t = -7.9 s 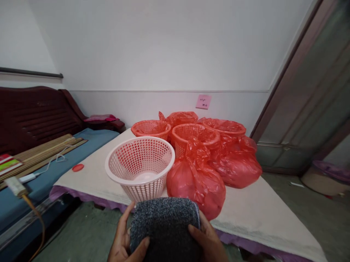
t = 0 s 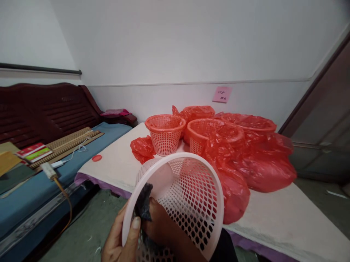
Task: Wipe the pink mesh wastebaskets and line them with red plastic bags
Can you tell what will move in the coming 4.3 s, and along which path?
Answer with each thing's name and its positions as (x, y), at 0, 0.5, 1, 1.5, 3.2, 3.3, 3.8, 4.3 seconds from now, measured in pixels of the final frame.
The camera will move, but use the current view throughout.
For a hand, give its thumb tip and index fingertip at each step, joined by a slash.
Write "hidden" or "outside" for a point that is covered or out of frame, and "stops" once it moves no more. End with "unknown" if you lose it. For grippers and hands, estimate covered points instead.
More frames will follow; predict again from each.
light pink mesh wastebasket: (175, 205) (178, 210) (171, 202) (173, 197) (175, 209) (172, 211) (168, 215) (164, 211)
gray speckled cleaning cloth: (144, 208) (154, 215) (160, 226) (161, 226) hidden (147, 215) (173, 240) (167, 238)
left hand: (136, 212)/(134, 201) (142, 219)/(141, 206) (134, 195)/(131, 185) (139, 178)/(139, 168) (135, 215)/(138, 200) (132, 213)/(134, 200) (125, 206)/(127, 195) (129, 203)/(127, 192)
right hand: (139, 220)/(136, 202) (154, 207)/(148, 197) (164, 242)/(162, 239) (162, 243)/(155, 228) unknown

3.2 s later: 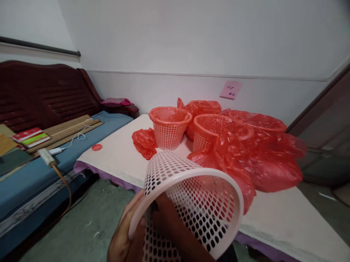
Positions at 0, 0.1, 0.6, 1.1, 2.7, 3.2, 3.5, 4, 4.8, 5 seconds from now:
light pink mesh wastebasket: (185, 207) (181, 208) (176, 212) (172, 208) (181, 214) (168, 210) (166, 209) (172, 191) hidden hidden
gray speckled cleaning cloth: hidden (150, 208) (176, 234) (170, 232) (155, 210) (153, 235) (167, 235) (154, 220) (150, 196) (167, 189)
left hand: (142, 212)/(144, 195) (139, 209)/(140, 195) (131, 201)/(131, 188) (136, 199)/(132, 185) (133, 228)/(134, 210) (127, 215)/(125, 196) (129, 210)/(124, 188) (139, 230)/(139, 219) unknown

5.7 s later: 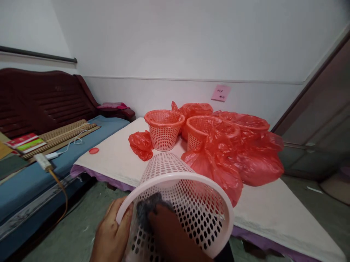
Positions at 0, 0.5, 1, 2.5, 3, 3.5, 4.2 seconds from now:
light pink mesh wastebasket: (176, 211) (172, 209) (172, 190) (171, 204) (173, 188) (183, 208) (168, 206)
gray speckled cleaning cloth: (150, 209) (165, 231) (154, 214) (169, 233) (156, 213) (179, 201) (155, 203)
left hand: (130, 205)/(132, 200) (132, 186)/(133, 186) (136, 195)/(133, 185) (132, 184)/(134, 177) (143, 213)/(140, 198) (140, 210)/(145, 203) (125, 208)/(129, 200)
right hand: (154, 222)/(150, 220) (163, 243)/(164, 241) (146, 238)/(146, 223) (168, 246)/(167, 242) (147, 230)/(147, 221) (184, 210)/(178, 213) (160, 214)/(156, 213)

